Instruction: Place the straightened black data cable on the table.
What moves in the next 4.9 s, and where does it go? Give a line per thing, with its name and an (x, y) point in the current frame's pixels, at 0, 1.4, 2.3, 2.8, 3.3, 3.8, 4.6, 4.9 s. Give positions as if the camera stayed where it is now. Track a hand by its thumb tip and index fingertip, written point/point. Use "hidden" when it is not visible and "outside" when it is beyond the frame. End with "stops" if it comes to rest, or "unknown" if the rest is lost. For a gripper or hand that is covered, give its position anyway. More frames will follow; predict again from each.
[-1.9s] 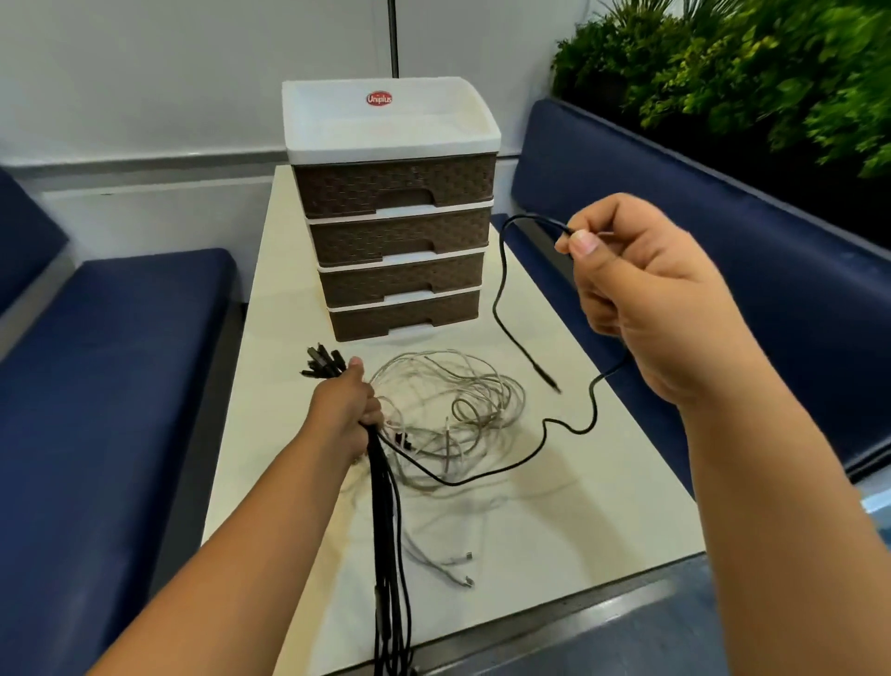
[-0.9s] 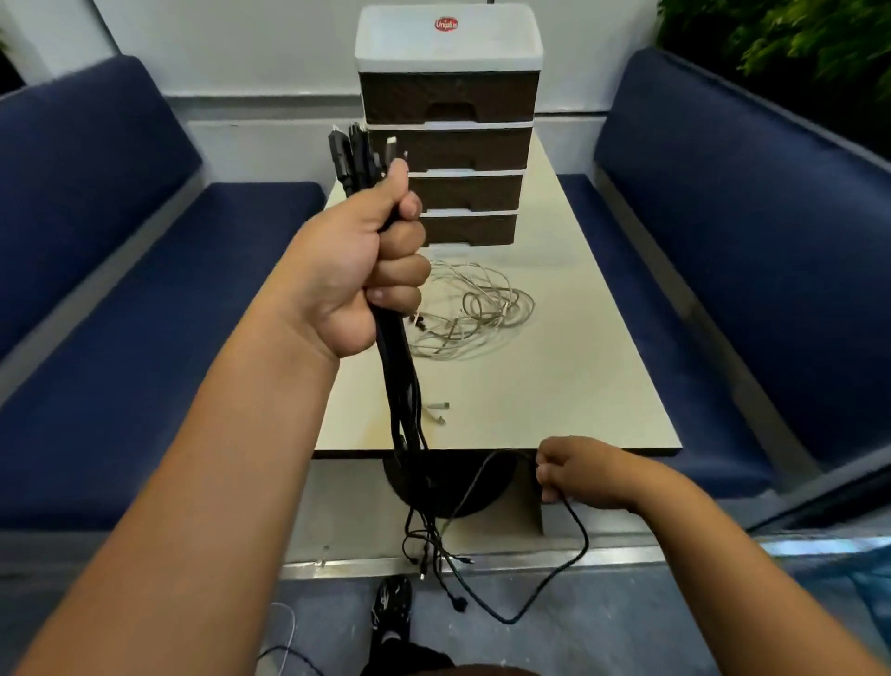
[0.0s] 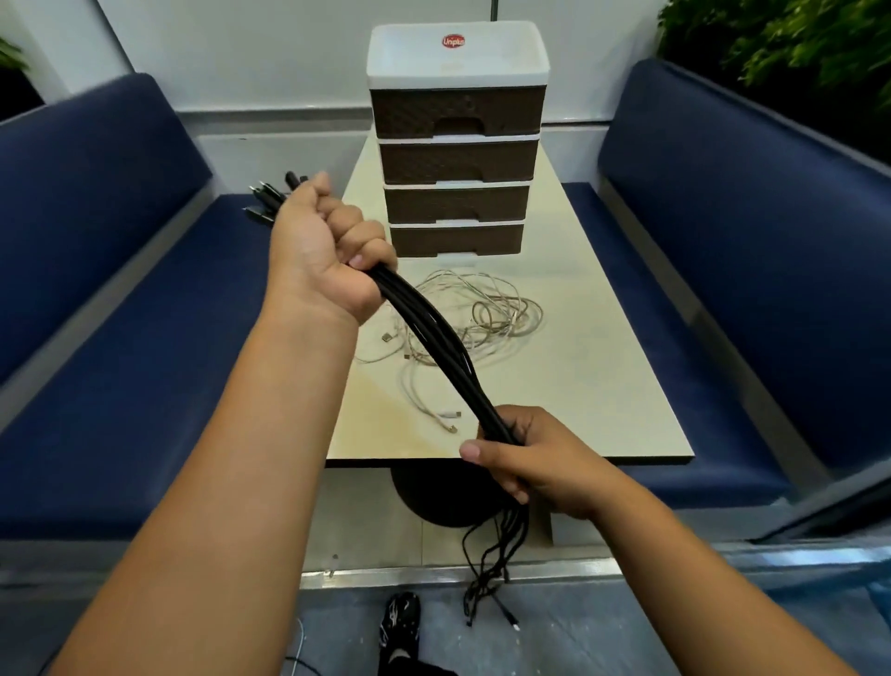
bundle of black data cables: (452, 360) (389, 379) (409, 371) (415, 366) (456, 376) (512, 395) (511, 372) (515, 370)
tangle of white cables: (477, 314) (477, 314) (465, 308) (462, 302) stops
left hand: (338, 179)/(316, 226) (197, 364)/(179, 395) (431, 352)/(430, 347) (427, 404)/(422, 400) (433, 375)/(430, 393) (440, 384)/(427, 394) (443, 389)/(419, 398) (442, 384)/(416, 395)
right hand: (459, 447)/(490, 456) (441, 400)/(457, 397) (434, 405)/(454, 412) (432, 402)/(449, 406) (503, 461)/(521, 459) (685, 490)/(687, 493) (666, 403)/(664, 407) (666, 404)/(661, 402)

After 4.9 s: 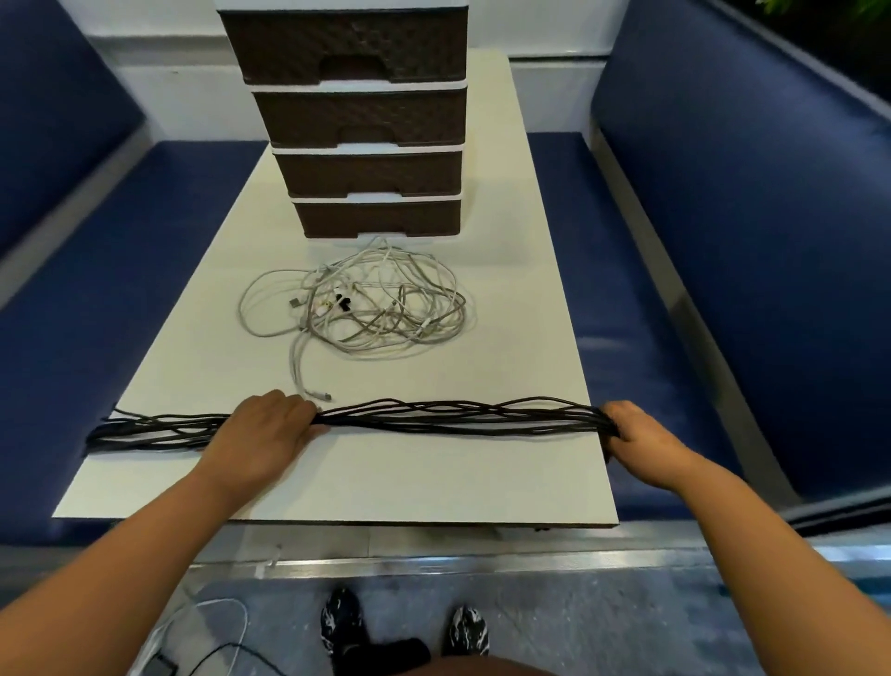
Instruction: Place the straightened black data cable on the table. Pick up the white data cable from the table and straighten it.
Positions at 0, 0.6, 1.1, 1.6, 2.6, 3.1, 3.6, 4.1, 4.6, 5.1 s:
bundle of black data cables: (397, 415) (385, 412) (60, 220) stops
tangle of white cables: (373, 300) (373, 300) (373, 300) (364, 287) (347, 232) (320, 214) (333, 234) (346, 283) (327, 261) (312, 258)
white data cable: hidden hidden hidden hidden outside outside outside outside (410, 278) (358, 268)
left hand: (324, 417)/(296, 426) (320, 426)/(290, 399) (273, 362)/(269, 354) (317, 327)/(320, 322) (300, 34)/(315, 66) (327, 47)/(323, 63) (349, 154)/(349, 152) (364, 231)/(364, 242) (361, 176)/(365, 165) (338, 145)/(335, 136)
right hand: (606, 439)/(600, 435) (630, 409)/(600, 368) (484, 357)/(460, 339) (401, 294)/(405, 288) (433, 100)/(432, 113) outside outside outside (357, 123)/(367, 158) (310, 137)/(310, 151)

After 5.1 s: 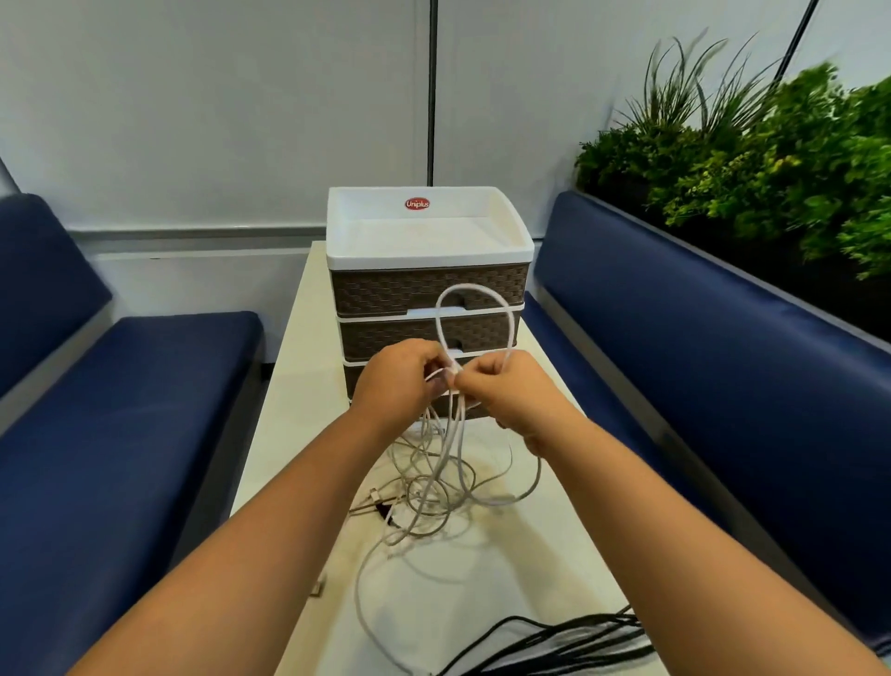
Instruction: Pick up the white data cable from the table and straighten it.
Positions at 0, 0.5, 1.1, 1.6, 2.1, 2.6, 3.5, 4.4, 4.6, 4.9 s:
tangle of white cables: (425, 481) (416, 475) (448, 475) (469, 491) (542, 545) outside stops
white data cable: (501, 499) (512, 335) (621, 235) (638, 263) (747, 267) (744, 367) (720, 521) outside outside outside
left hand: (451, 375)/(450, 369) (445, 381)/(442, 391) (422, 411)/(418, 422) (415, 399)/(429, 409) (435, 403)/(437, 391) (504, 481)/(508, 479) (480, 536)/(488, 566) outside outside outside
right hand: (453, 383)/(453, 395) (530, 321)/(536, 340) (673, 224)/(644, 235) (691, 274)/(663, 284) (804, 287)/(771, 290) outside/(867, 439) (778, 571)/(772, 595) outside outside outside

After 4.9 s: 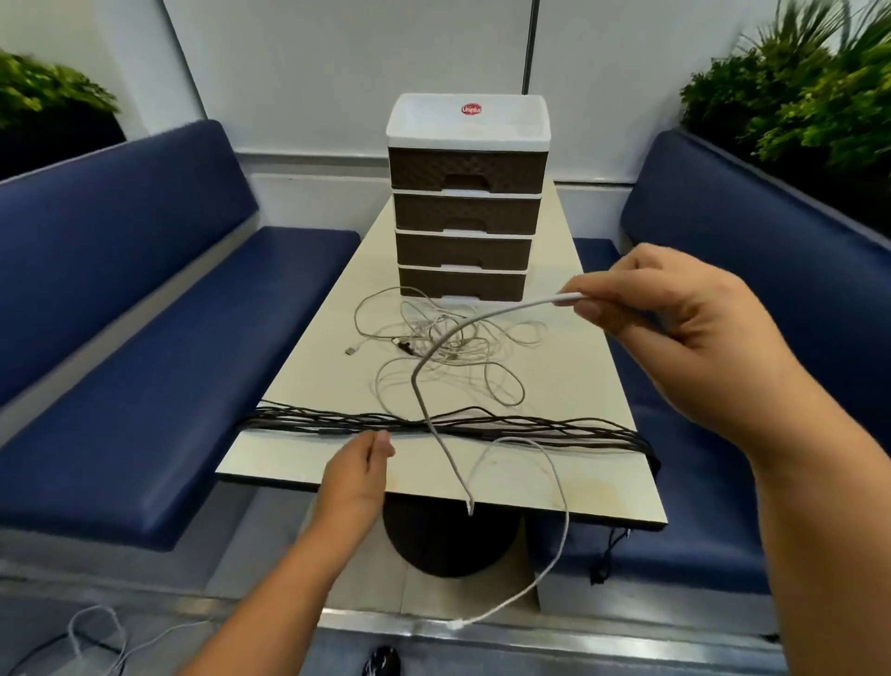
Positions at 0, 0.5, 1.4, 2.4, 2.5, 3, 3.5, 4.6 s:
tangle of white cables: (445, 342) (445, 342) (445, 342) (424, 300) (403, 308) (420, 246) (389, 248) (407, 264)
white data cable: (466, 495) (443, 510) (424, 409) (331, 383) (328, 376) (335, 340) (378, 331) (375, 348)
off-white data cable: hidden hidden hidden (385, 380) (386, 325) (459, 145) (432, 251) (464, 226)
left hand: (382, 431)/(391, 454) (474, 343)/(518, 385) (394, 297)/(404, 309) (321, 266)/(338, 274) (323, 264)/(335, 271) (344, 226)/(355, 231) (392, 155)/(415, 184) (432, 197)/(442, 236)
right hand: (584, 304)/(553, 282) (537, 326)/(507, 306) (428, 421)/(413, 444) (389, 360)/(401, 356) (395, 307)/(410, 314) (474, 14)/(455, 26) (414, 183)/(400, 195) (445, 184)/(437, 188)

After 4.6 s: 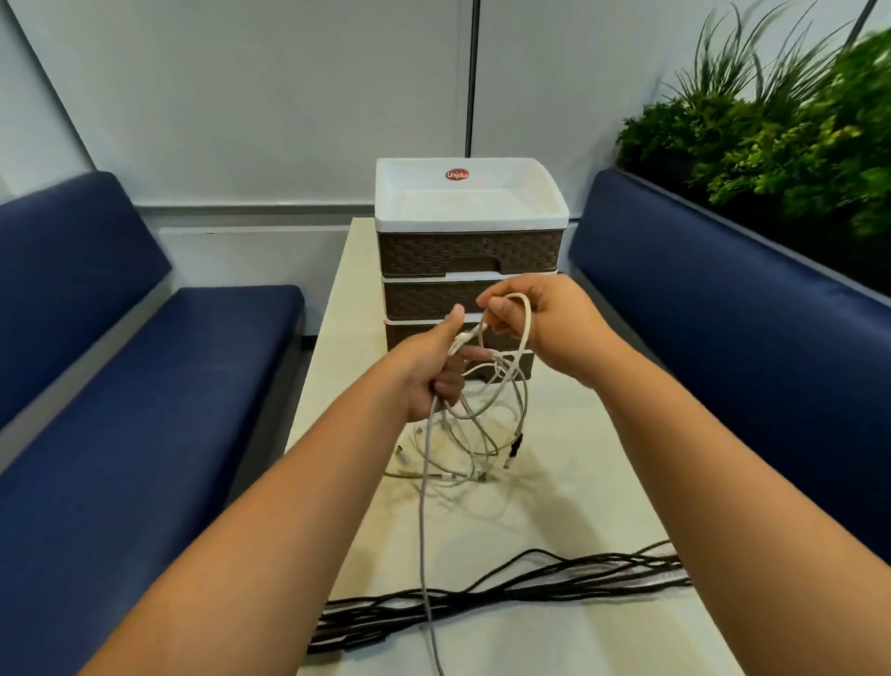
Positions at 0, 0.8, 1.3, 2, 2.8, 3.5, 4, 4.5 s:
tangle of white cables: (471, 425) (442, 441) (456, 440) (481, 482) (517, 507) stops
white data cable: (422, 530) (424, 516) (412, 544) (450, 586) (538, 675) outside outside outside
off-white data cable: (518, 348) (458, 344) (515, 316) (589, 330) (651, 289) outside outside outside
left hand: (465, 308)/(484, 357) (445, 203)/(429, 224) (424, 296)/(423, 315) (481, 304)/(490, 334) (568, 249)/(567, 302) (690, 549)/(693, 604) (624, 527)/(659, 565) (671, 480)/(723, 551)
right hand: (492, 299)/(478, 303) (493, 394)/(491, 401) (540, 256)/(521, 268) (547, 196)/(513, 197) (672, 362)/(631, 354) (762, 597)/(726, 603) outside outside

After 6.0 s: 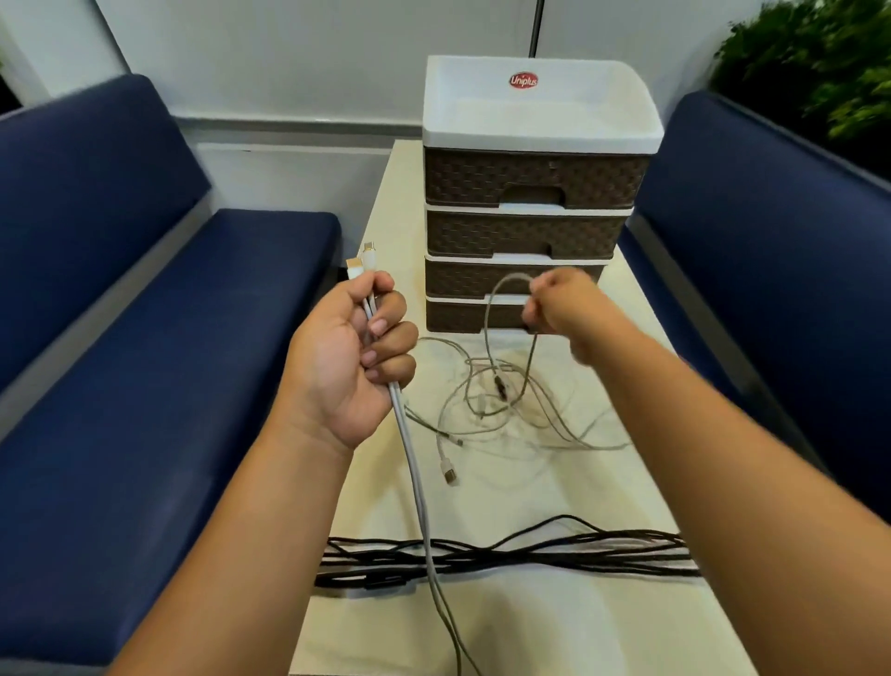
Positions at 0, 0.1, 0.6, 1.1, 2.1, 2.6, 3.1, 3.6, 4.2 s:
tangle of white cables: (501, 404) (509, 402) (523, 444) (523, 444) (523, 444) (523, 444) (467, 415) (514, 356) (545, 442)
white data cable: (419, 502) (423, 504) (459, 505) (450, 514) (459, 537) (446, 520) (422, 472) (394, 462) (419, 490)
off-white data cable: (425, 516) (429, 518) (462, 519) (453, 529) (461, 545) (448, 530) (426, 485) (398, 473) (423, 504)
beige data cable: (530, 355) (545, 313) (527, 436) (481, 463) (564, 467) (547, 479) (526, 432) (512, 177) (558, 164)
left hand: (377, 282)/(389, 292) (384, 277)/(395, 288) (431, 266)/(479, 301) (419, 277)/(452, 280) (511, 347)/(522, 375) (524, 335)/(511, 358) (487, 209)/(490, 239) (433, 230)/(434, 252) (456, 265)/(461, 290)
right hand: (534, 291)/(525, 293) (564, 223)/(548, 225) (500, 357)/(488, 359) (500, 497)/(495, 507) (520, 353)/(489, 330) (525, 337)/(487, 330) (480, 375)/(477, 385) (563, 244)/(544, 256) (637, 209)/(612, 218)

